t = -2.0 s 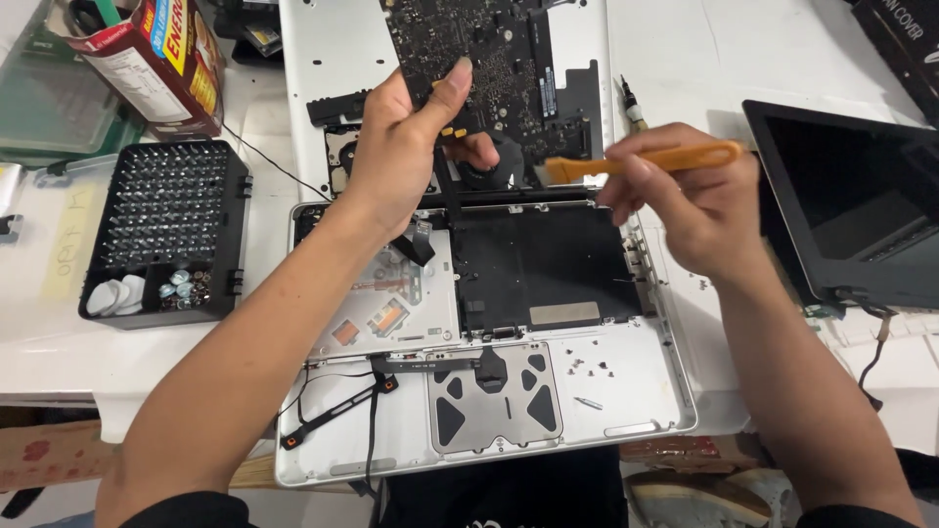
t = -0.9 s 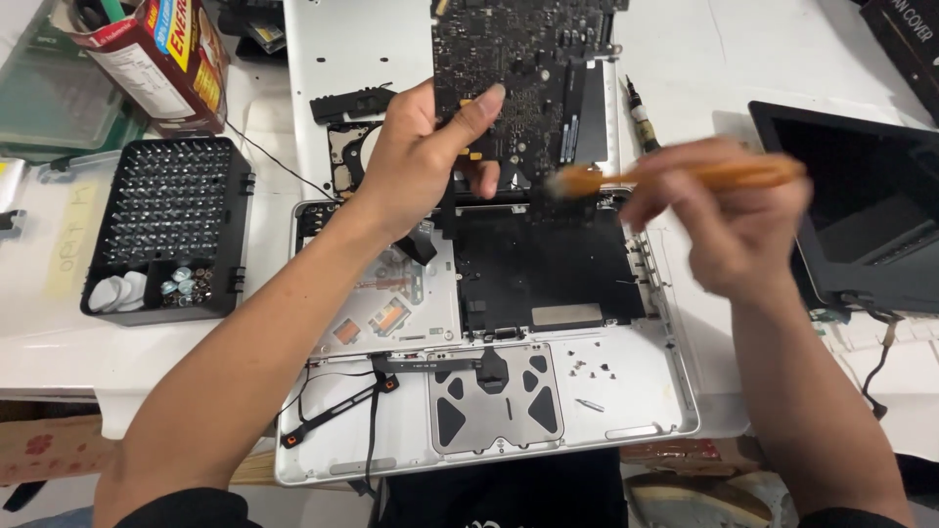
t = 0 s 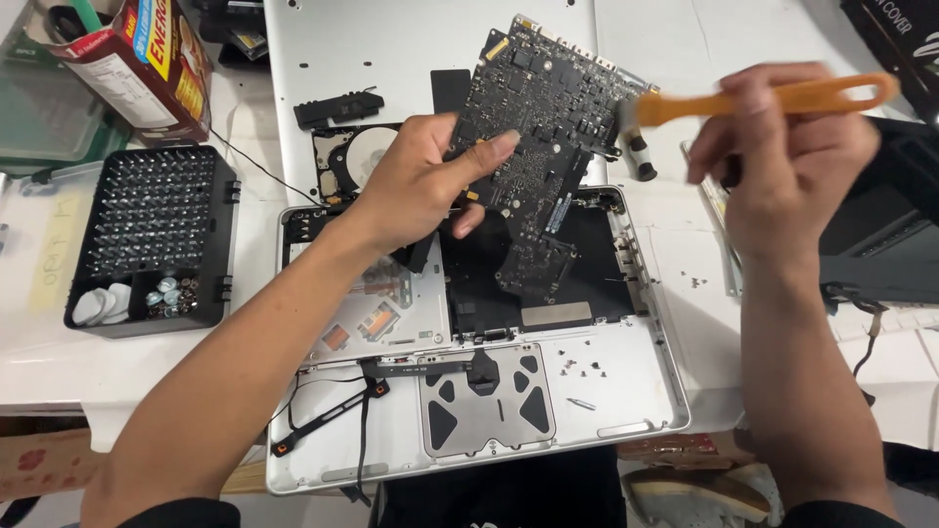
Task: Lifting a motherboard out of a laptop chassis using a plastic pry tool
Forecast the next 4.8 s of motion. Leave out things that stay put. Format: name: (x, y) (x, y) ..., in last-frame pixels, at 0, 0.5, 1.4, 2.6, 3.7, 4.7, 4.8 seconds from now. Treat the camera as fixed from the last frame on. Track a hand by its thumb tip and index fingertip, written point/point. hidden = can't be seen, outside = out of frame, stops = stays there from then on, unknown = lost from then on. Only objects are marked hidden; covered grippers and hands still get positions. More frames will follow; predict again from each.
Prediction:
black laptop motherboard: (543, 135) (542, 134) (555, 150) (571, 184) (556, 149) (548, 114) (541, 104)
orange-handled brush: (760, 101) (801, 87) (651, 180) (722, 93) (738, 112) (628, 211) (696, 146)
left hand: (515, 144)/(433, 160) (514, 143)/(439, 160) (502, 110)/(440, 176) (519, 132)/(462, 187) (498, 102)/(437, 166) (481, 84)/(423, 167) (481, 82)/(429, 160)
right hand: (756, 81)/(719, 100) (813, 63)/(772, 78) (632, 176)/(622, 221) (720, 76)/(691, 79) (730, 93)/(708, 91) (622, 209)/(595, 233) (681, 137)/(657, 166)

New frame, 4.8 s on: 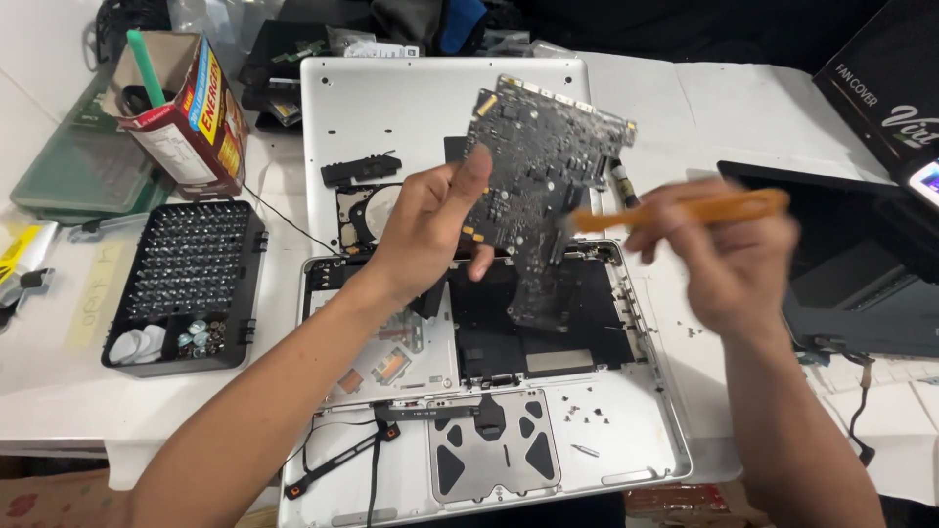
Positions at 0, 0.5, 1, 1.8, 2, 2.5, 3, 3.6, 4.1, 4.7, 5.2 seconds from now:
black laptop motherboard: (540, 176) (591, 232) (551, 171) (561, 191) (554, 215) (534, 143) (522, 183) (512, 178) (502, 171) (513, 176) (527, 190)
orange-handled brush: (678, 211) (673, 183) (680, 176) (743, 145) (707, 164) (694, 168) (766, 155) (718, 192) (687, 197) (723, 193) (654, 244)
left hand: (488, 159)/(441, 220) (525, 227)/(541, 217) (463, 172)/(439, 62) (510, 212)/(485, 158) (504, 207)/(500, 160) (466, 155)/(469, 111) (467, 142)/(460, 172) (459, 141)/(455, 140) (453, 136)/(408, 144) (460, 141)/(456, 144) (479, 158)/(469, 192)
right hand: (665, 204)/(645, 227) (765, 164)/(647, 185) (635, 206)/(656, 181) (707, 143)/(710, 124) (670, 168)/(680, 168) (651, 176)/(671, 174) (782, 133)/(719, 137) (705, 176)/(685, 189) (664, 182)/(648, 197) (709, 173)/(685, 186) (627, 239)/(611, 234)

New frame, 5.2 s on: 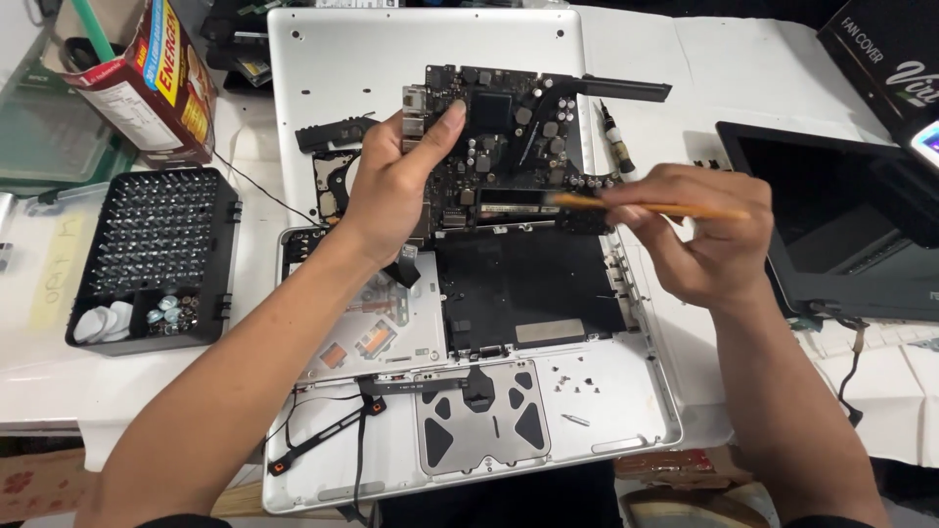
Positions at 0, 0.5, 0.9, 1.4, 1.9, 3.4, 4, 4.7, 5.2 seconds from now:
orange-handled brush: (648, 207) (563, 242) (590, 232) (620, 216) (637, 179) (573, 201) (554, 237) (534, 177) (508, 235)
left hand: (461, 114)/(452, 154) (461, 111)/(443, 157) (465, 112)/(423, 164) (463, 113)/(412, 166) (467, 114)/(407, 166) (471, 118)/(459, 160) (422, 92)/(457, 76) (419, 91)/(466, 85) (400, 86)/(434, 74)
right hand: (621, 201)/(604, 197) (540, 258)/(536, 241) (566, 236)/(558, 227) (599, 217)/(587, 205) (618, 188)/(612, 167) (560, 215)/(553, 184) (539, 250)/(530, 225) (530, 190)/(514, 152) (503, 242)/(479, 212)

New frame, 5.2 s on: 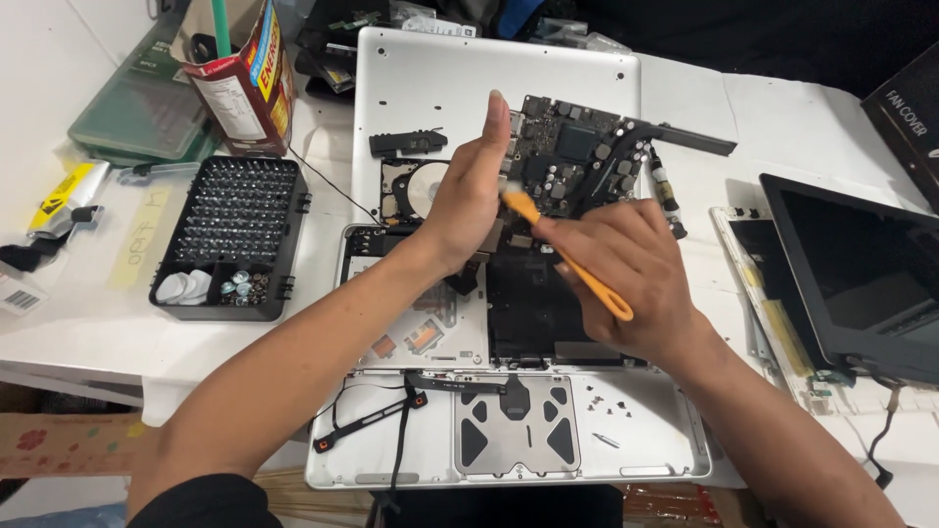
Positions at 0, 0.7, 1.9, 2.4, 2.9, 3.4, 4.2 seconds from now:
black laptop motherboard: (578, 173) (579, 169) (581, 177) (579, 191) (592, 198) (591, 199) (585, 190)
orange-handled brush: (566, 252) (583, 274) (588, 245) (632, 217) (612, 226) (661, 220) (684, 225)
left hand: (495, 108)/(507, 100) (485, 107)/(498, 94) (510, 125)/(527, 111) (526, 130)/(542, 116) (542, 140)/(591, 172) (567, 159)/(536, 198) (544, 143)/(557, 159)
right hand: (560, 258)/(542, 228) (577, 269)/(555, 259) (571, 242)/(567, 230) (610, 228)/(614, 195) (593, 231)/(592, 201) (636, 214)/(638, 194) (656, 217)/(652, 206)

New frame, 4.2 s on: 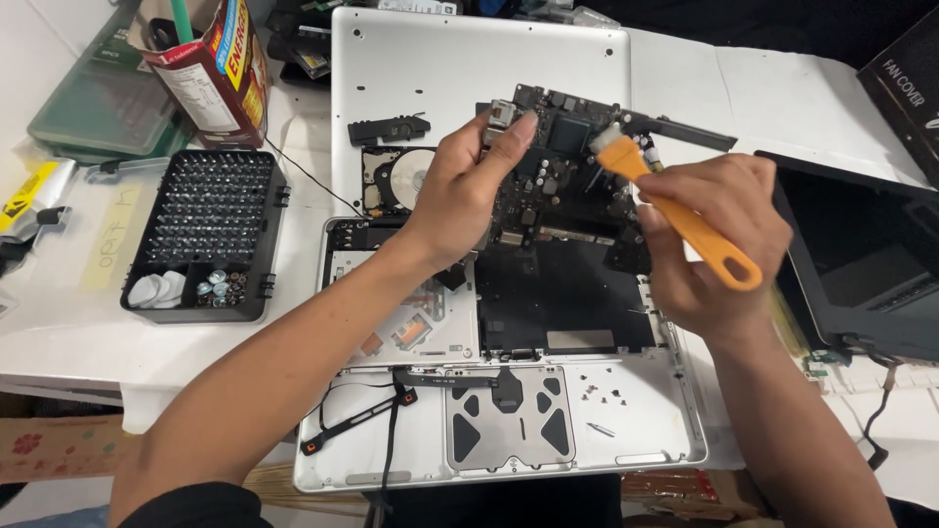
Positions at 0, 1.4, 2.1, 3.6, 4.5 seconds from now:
black laptop motherboard: (572, 176) (569, 164) (556, 156) (539, 139) (524, 125)
orange-handled brush: (676, 210) (615, 248) (645, 237) (714, 189) (746, 177)
left hand: (527, 128)/(542, 143) (527, 124)/(501, 170) (516, 115)/(495, 161) (483, 95)/(504, 109) (452, 76)/(455, 124)
right hand: (647, 203)/(643, 191) (586, 248)/(582, 235) (614, 228)/(611, 220) (689, 172)/(676, 179) (719, 163)/(694, 179)

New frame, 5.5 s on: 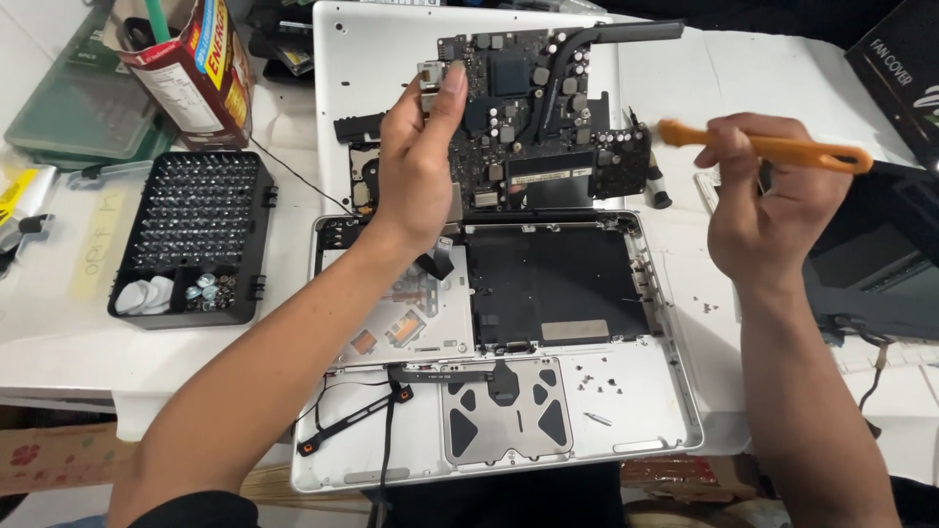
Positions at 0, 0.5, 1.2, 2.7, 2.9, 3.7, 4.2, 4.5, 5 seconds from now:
black laptop motherboard: (525, 125) (536, 130) (555, 149) (566, 170) (565, 173) (554, 155) stops
orange-handled brush: (760, 147) (722, 174) (678, 198) (573, 236) (567, 234) (537, 299) (565, 262) (573, 256) (590, 250)
left hand: (459, 77)/(457, 124) (470, 85)/(460, 139) (506, 113)/(467, 164) (507, 117)/(540, 135) (505, 121)/(513, 195) (484, 94)/(484, 153) (492, 103)/(489, 160) stops
right hand: (732, 131)/(716, 128) (699, 160)/(676, 150) (656, 196)/(632, 173) (543, 226)/(544, 209) (537, 230)/(542, 212) (510, 286)/(504, 283) (539, 244)/(538, 242) (544, 244)/(540, 234) (563, 232)/(556, 226)

